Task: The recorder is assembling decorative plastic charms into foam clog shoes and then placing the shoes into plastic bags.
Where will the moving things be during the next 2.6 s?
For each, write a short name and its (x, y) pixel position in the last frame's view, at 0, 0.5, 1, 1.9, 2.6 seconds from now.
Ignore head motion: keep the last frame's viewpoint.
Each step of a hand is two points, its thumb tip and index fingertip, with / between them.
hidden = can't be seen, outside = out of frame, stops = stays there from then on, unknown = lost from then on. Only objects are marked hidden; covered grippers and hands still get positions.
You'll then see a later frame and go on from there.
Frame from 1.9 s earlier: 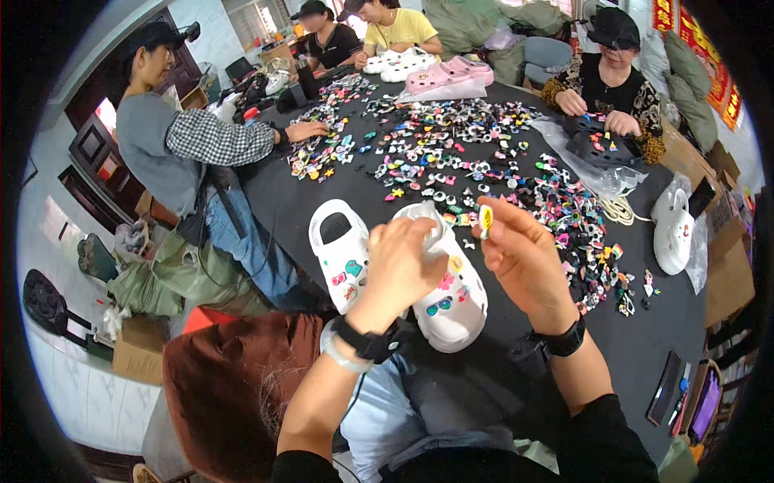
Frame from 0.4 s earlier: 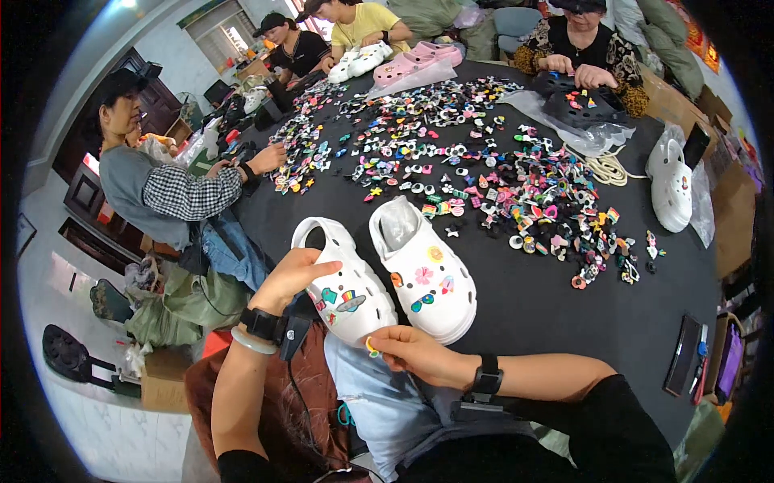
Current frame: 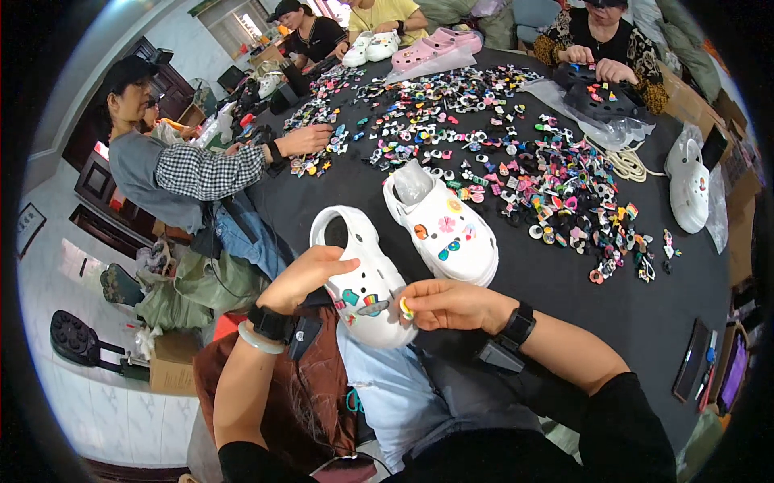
white foam clog with teal and hat charms: (365, 280) (379, 299) (376, 303) (379, 307) (384, 304)
small yellow shoe charm: (406, 309) (391, 309) (385, 318) (377, 338) hidden
left hand: (359, 263)/(363, 269) (377, 294)/(385, 300) (374, 299)/(381, 310) (381, 342)/(381, 332) (380, 330)/(380, 323)
right hand: (408, 300)/(395, 307) (399, 302)/(399, 305) (389, 314)/(394, 313) (404, 285)/(395, 295) (401, 286)/(392, 296)

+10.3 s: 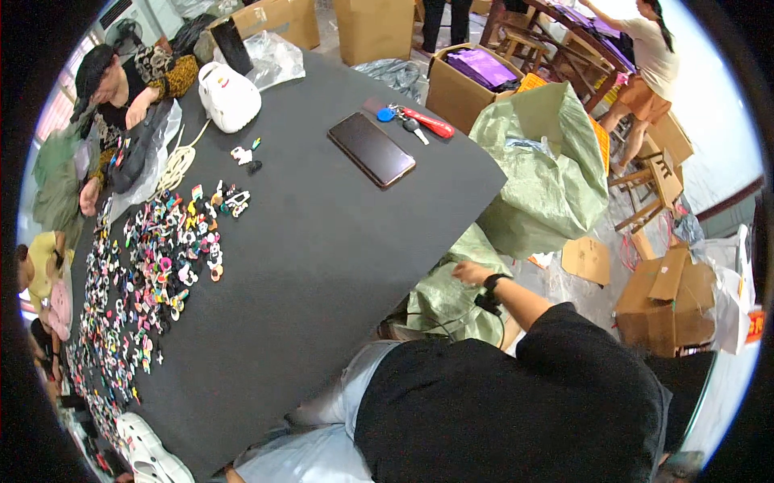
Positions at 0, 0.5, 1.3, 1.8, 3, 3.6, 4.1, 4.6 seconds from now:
crumpled green woven sack: (453, 296) (452, 299) (452, 302) (442, 297) (430, 285) (413, 295) (429, 314) (452, 326)
left hand: (252, 441)/(243, 433) (264, 477)/(255, 473) outside/(244, 478) (245, 475)/(237, 470) (385, 369)/(384, 345) (397, 365)/(409, 356) (399, 340)/(387, 320) (336, 376)/(347, 378)
right hand: (453, 277)/(449, 271) (434, 304)/(428, 293) (467, 338)/(479, 332) (451, 338)/(462, 345) (463, 332)/(462, 332) (428, 296)/(428, 320) (436, 322)/(430, 318) (442, 342)/(439, 341)

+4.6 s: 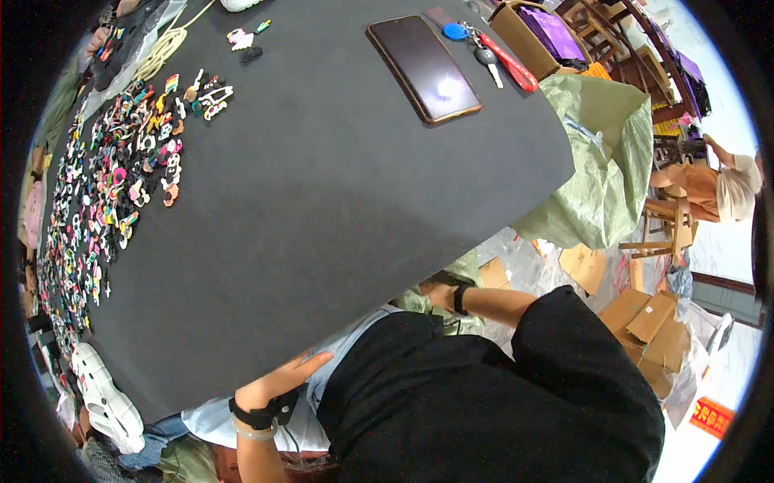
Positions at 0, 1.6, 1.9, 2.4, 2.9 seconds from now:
left hand: (307, 340)/(320, 338) (277, 381)/(273, 374) (279, 382)/(279, 375) (279, 379)/(277, 373) (273, 388)/(268, 375)
right hand: (425, 303)/(422, 300) (424, 283)/(421, 283) (432, 258)/(428, 260) (456, 246)/(451, 247) (466, 268)/(466, 268)

